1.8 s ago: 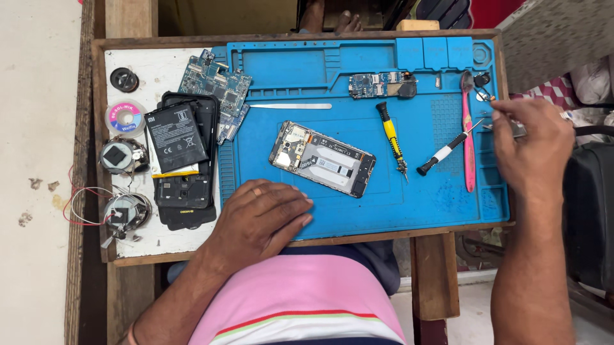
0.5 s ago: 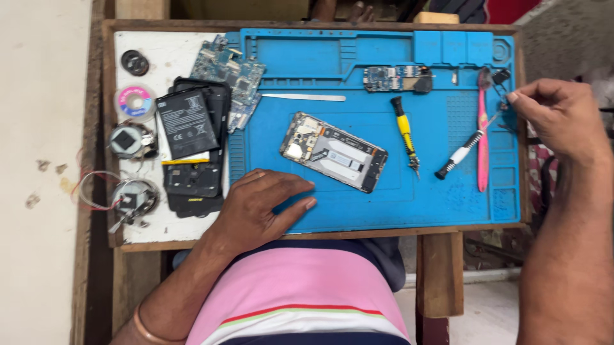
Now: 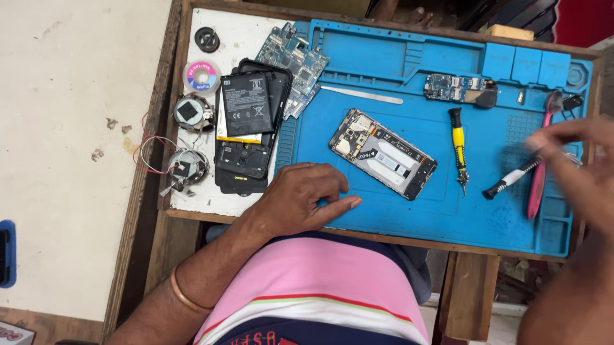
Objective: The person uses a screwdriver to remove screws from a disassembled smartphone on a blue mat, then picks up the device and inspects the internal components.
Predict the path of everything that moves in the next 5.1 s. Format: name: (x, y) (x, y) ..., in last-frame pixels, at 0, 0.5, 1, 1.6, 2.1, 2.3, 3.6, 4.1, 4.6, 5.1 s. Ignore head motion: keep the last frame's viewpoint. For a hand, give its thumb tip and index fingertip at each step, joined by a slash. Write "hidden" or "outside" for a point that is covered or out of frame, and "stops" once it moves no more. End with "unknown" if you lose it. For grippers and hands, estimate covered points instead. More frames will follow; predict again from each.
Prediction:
disassembled smartphone: (382, 154) (381, 157) (376, 163) (360, 161) (364, 167) (365, 168) (366, 165) (369, 166) (373, 161) (379, 150)
left hand: (355, 204)/(336, 201) (355, 202)/(335, 200) (352, 202)/(342, 179) (333, 154)/(316, 114) (338, 156)/(333, 112) (338, 156)/(334, 113) (339, 158)/(341, 118) (340, 161)/(344, 120) (342, 162)/(349, 125) (346, 169)/(351, 128)
right hand: (532, 147)/(544, 138) (402, 203)/(428, 156) (397, 205)/(436, 172) (379, 204)/(407, 170) (394, 192)/(393, 160) (392, 193)/(391, 161) (392, 189)/(391, 155) (394, 192)/(397, 155) (397, 187)/(401, 152) (401, 178)/(406, 145)

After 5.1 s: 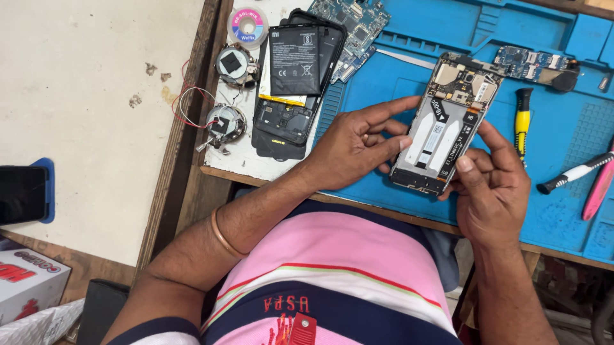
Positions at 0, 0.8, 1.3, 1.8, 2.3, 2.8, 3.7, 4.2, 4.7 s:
disassembled smartphone: (447, 125) (447, 120) (451, 121) (453, 124) (393, 79) (415, 98) (436, 145) (439, 140) (441, 138)
left hand: (405, 142)/(418, 96) (404, 136)/(415, 93) (410, 147)/(420, 94) (416, 190)/(433, 106) (339, 86)/(417, 98) (357, 93)/(427, 122) (390, 115)/(420, 162) (387, 110)/(419, 152) (388, 109)/(420, 148)
right hand: (465, 159)/(475, 123) (461, 165)/(475, 117) (457, 169)/(483, 122) (417, 197)/(443, 157) (412, 198)/(420, 159) (449, 177)/(467, 136) (518, 154)/(510, 140) (529, 154)/(514, 133) (533, 154)/(515, 130)

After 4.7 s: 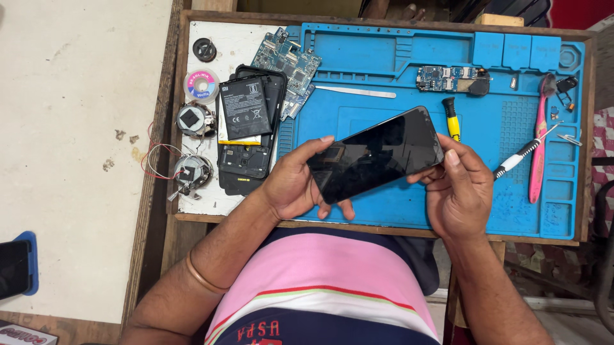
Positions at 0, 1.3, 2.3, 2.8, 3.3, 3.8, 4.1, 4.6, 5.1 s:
disassembled smartphone: (375, 154) (386, 170) (384, 162) (376, 160) (362, 143) (345, 123) (344, 125) (389, 146) (393, 157)
left hand: (324, 137)/(360, 166) (341, 154)/(382, 166) (330, 151)/(379, 155) (320, 153)/(371, 157) (304, 146)/(362, 139) (288, 133)/(351, 125) (293, 146)/(346, 125) (369, 211)/(368, 145) (376, 213)/(372, 146)
right hand: (453, 155)/(435, 137) (451, 156)/(447, 150) (443, 174)/(426, 166) (421, 187)/(413, 173) (391, 199)/(382, 185) (391, 199)/(381, 186) (391, 200)/(382, 186) (398, 196)/(388, 184) (401, 185)/(394, 181)

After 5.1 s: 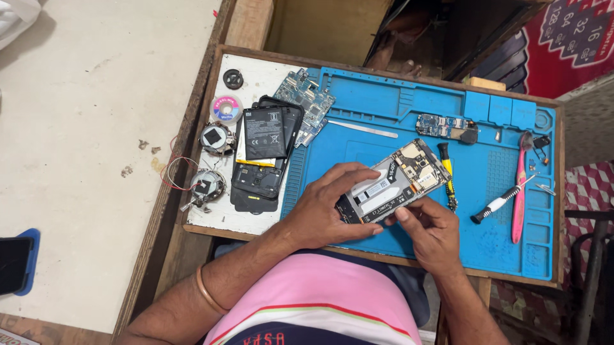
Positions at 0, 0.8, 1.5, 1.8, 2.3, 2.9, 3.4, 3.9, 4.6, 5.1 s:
disassembled smartphone: (394, 185) (392, 190) (394, 189) (403, 187) (398, 199) (391, 198) (381, 202) (381, 203) (376, 212) (375, 212)
left hand: (378, 233)/(377, 173) (369, 201)/(372, 160) (380, 254)/(376, 165) (372, 240)/(381, 171) (374, 254)/(388, 192) (368, 212)/(376, 186) (359, 203)/(362, 197) (356, 203)/(358, 201) (356, 199)/(358, 204) (354, 201)/(353, 204)
right hand: (400, 212)/(393, 208) (419, 205)/(407, 194) (409, 217)/(405, 202) (423, 197)/(418, 170) (408, 199)/(408, 170) (405, 203)/(408, 170) (395, 206)/(401, 173) (396, 206)/(401, 174) (393, 211)/(392, 180) (392, 212)/(391, 178)

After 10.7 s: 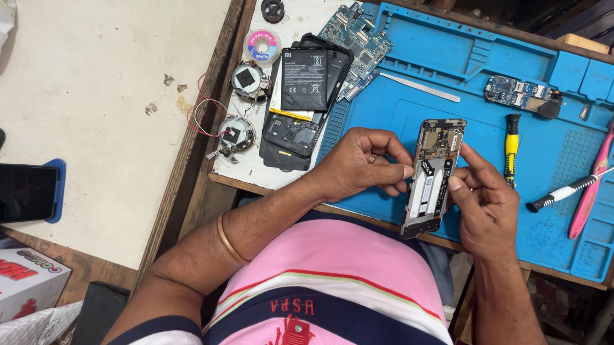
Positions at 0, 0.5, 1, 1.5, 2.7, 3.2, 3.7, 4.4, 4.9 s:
left hand: (408, 172)/(407, 169) (405, 172)/(404, 168) (406, 164)/(406, 167) (407, 165)/(406, 166) (407, 157)/(406, 166) (403, 140)/(407, 149) (407, 147)/(417, 136) (417, 166)/(428, 154) (413, 160)/(424, 145)
right hand: (452, 181)/(461, 146) (454, 182)/(463, 146) (452, 182)/(459, 147) (451, 183)/(458, 148) (450, 184)/(457, 148) (456, 185)/(465, 147) (456, 188)/(460, 151) (464, 176)/(459, 167) (464, 179)/(458, 158)

